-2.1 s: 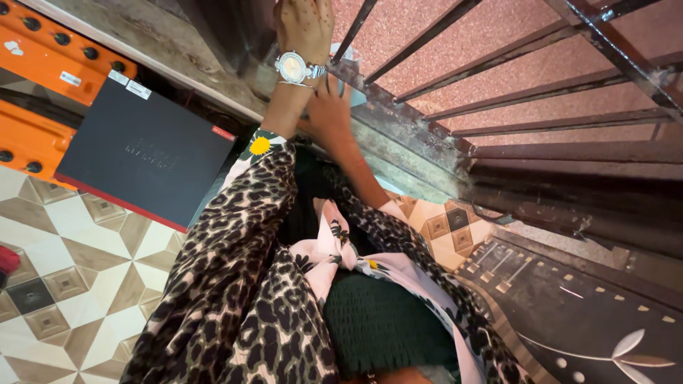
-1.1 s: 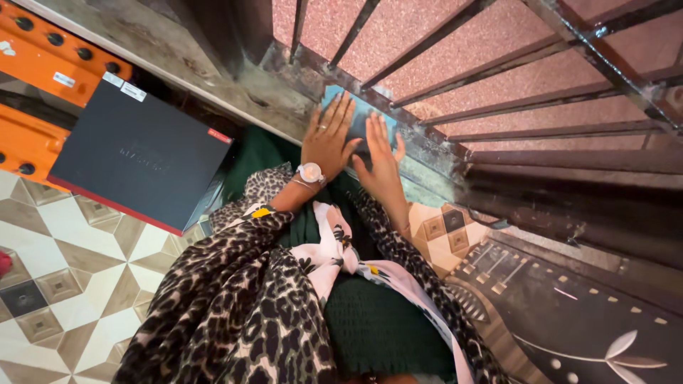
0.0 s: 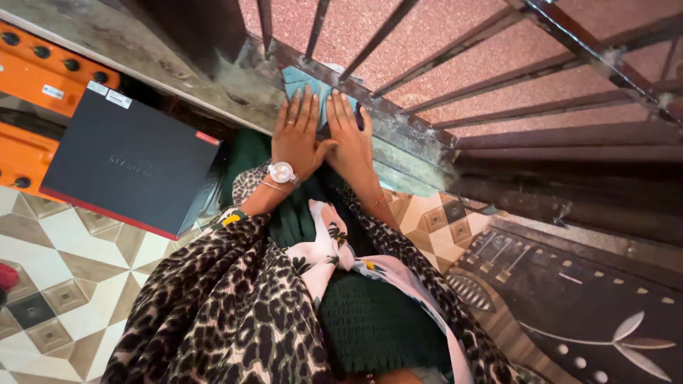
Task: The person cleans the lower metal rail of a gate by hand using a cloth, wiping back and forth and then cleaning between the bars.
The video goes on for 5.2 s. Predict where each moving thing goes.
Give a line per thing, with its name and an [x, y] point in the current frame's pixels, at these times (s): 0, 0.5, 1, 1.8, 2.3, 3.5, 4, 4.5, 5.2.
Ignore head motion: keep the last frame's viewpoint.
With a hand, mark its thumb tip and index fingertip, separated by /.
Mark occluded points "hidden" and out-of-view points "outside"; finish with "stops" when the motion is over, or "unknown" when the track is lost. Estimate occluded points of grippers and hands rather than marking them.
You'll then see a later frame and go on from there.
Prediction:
light blue cleaning cloth: [319, 98] [357, 117] [386, 138] [424, 145] [399, 141] [345, 108] [351, 115] [403, 140] [383, 136]
left hand: [337, 142]/[314, 95] [369, 158]/[354, 110] [391, 169]/[382, 123] [412, 173]/[413, 133] [336, 85]/[317, 58] [326, 54]/[314, 39] [325, 51]/[315, 35] [325, 51]/[316, 37] [323, 55]/[311, 41]
right hand: [319, 141]/[331, 98] [346, 150]/[368, 113] [369, 173]/[398, 134] [412, 152]/[435, 134] [364, 169]/[395, 131] [296, 133]/[304, 100] [296, 136]/[314, 91] [350, 144]/[391, 117] [335, 147]/[375, 115]

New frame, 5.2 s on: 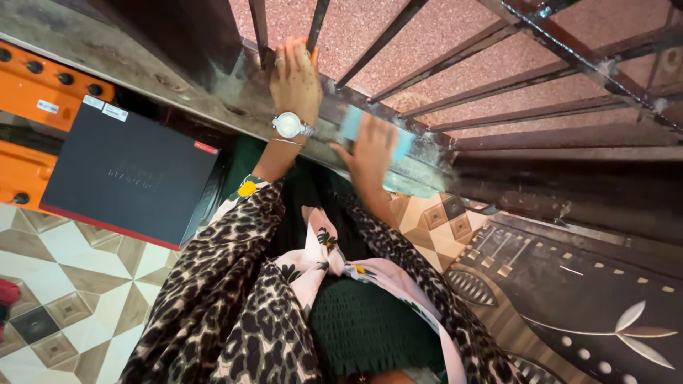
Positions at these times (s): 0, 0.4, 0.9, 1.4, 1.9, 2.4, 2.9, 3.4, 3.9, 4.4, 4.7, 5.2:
light blue cleaning cloth: [377, 134] [390, 142] [393, 142] [397, 142] [271, 64] [390, 145] [367, 131] [339, 114] [328, 101] [408, 146] [378, 132] [328, 110]
left hand: [315, 55]/[303, 41] [314, 55]/[305, 44] [311, 56]/[302, 38] [312, 55]/[304, 43] [309, 53]/[297, 38] [310, 53]/[303, 39] [315, 50]/[306, 38] [313, 105]/[295, 73] [342, 122]/[329, 92] [394, 164]/[401, 136] [373, 158]/[378, 129] [344, 142]/[332, 99]
right hand: [330, 146]/[369, 114] [340, 144]/[379, 120] [281, 122]/[295, 84] [344, 147]/[384, 122] [279, 121]/[286, 89] [334, 152]/[376, 120] [292, 111]/[295, 93] [300, 143]/[306, 104] [387, 130]/[392, 112] [435, 79]/[412, 70] [436, 80]/[412, 76] [429, 85]/[409, 77]

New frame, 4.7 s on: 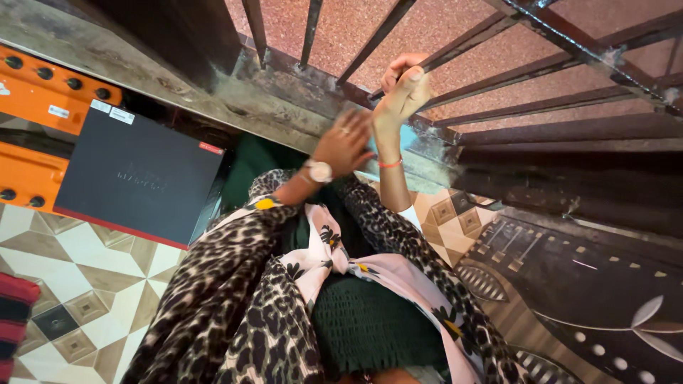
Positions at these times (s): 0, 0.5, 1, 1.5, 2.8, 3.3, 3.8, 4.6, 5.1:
light blue cleaning cloth: [371, 128] [317, 109] [434, 143] [336, 94] [292, 92] [371, 127] [342, 113] [280, 93] [310, 102]
left hand: [368, 155]/[371, 125] [336, 141]/[321, 98] [432, 178]/[442, 139] [355, 117]/[338, 78] [313, 108]/[288, 76] [363, 150]/[361, 114] [332, 149]/[329, 116] [295, 116]/[272, 81] [314, 130]/[294, 97]
right hand: [420, 72]/[397, 69] [414, 77]/[396, 70] [415, 72]/[396, 66] [463, 89]/[442, 82] [415, 68]/[394, 65] [368, 123]/[398, 98] [331, 149]/[340, 106] [289, 128]/[289, 83] [307, 135]/[310, 96]

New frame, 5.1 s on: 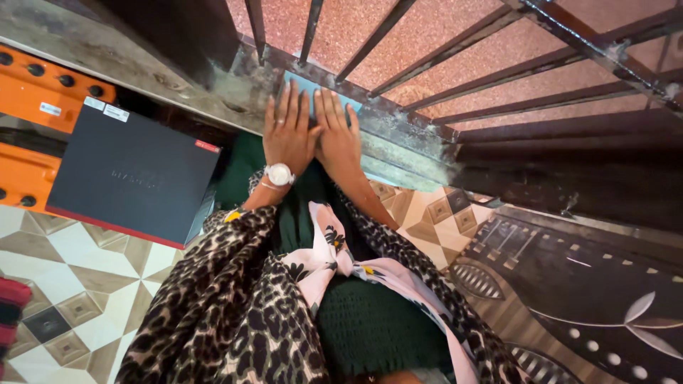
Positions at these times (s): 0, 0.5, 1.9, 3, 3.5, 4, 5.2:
light blue cleaning cloth: [319, 100] [357, 114] [422, 135] [394, 127] [384, 127] [376, 128] [342, 118]
left hand: [322, 128]/[303, 95] [354, 139]/[344, 106] [401, 149]/[411, 123] [383, 150]/[389, 116] [373, 150]/[374, 115] [328, 114]/[327, 92] [303, 39]/[289, 16]
right hand: [315, 133]/[319, 94] [338, 146]/[352, 109] [395, 162]/[418, 129] [381, 154]/[396, 119] [376, 148]/[389, 118] [331, 150]/[366, 107] [328, 137]/[333, 111]

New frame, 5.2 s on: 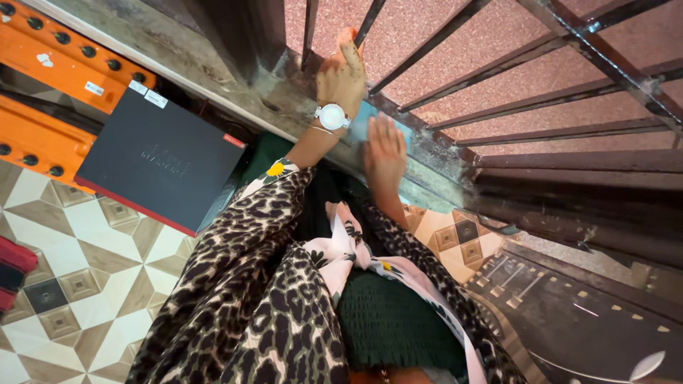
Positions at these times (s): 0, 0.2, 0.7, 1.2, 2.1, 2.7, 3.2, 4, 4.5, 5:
light blue cleaning cloth: [380, 127] [395, 134] [455, 79] [475, 89] [407, 99] [448, 73] [487, 52] [529, 122] [445, 115] [544, 98]
right hand: [364, 144]/[373, 119] [409, 156]/[412, 139] [469, 143]/[471, 106] [471, 91]/[496, 78] [426, 98]/[435, 96] [465, 75]/[479, 73] [520, 49]/[536, 45] [552, 138]/[571, 131] [475, 121]/[492, 113] [544, 97]/[578, 100]

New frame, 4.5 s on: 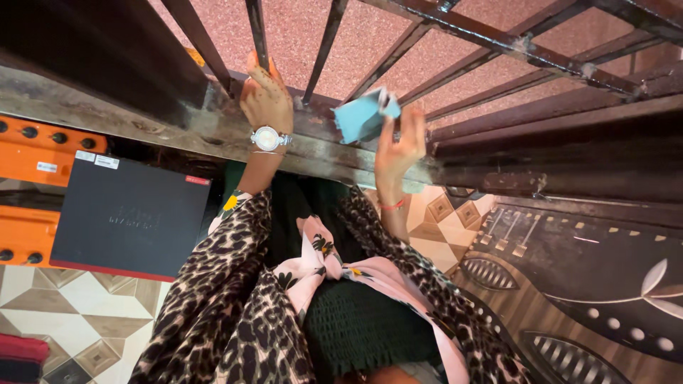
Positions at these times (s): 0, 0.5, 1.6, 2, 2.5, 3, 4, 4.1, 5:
light blue cleaning cloth: [366, 115] [437, 82] [401, 126] [397, 122] [364, 121] [319, 111] [232, 114] [240, 116] [403, 65]
left hand: [272, 65]/[250, 52] [270, 62]/[250, 51] [274, 68]/[257, 59] [274, 66]/[254, 53] [276, 64]/[255, 52] [280, 70]/[257, 53] [277, 44]/[252, 19] [278, 44]/[255, 22] [279, 43]/[261, 27]
right hand: [394, 113]/[408, 102] [438, 80]/[463, 77] [408, 143]/[411, 127] [383, 142]/[393, 121] [361, 142]/[359, 120] [314, 136]/[310, 110] [244, 135]/[231, 119] [264, 144]/[252, 129] [408, 63]/[437, 38]

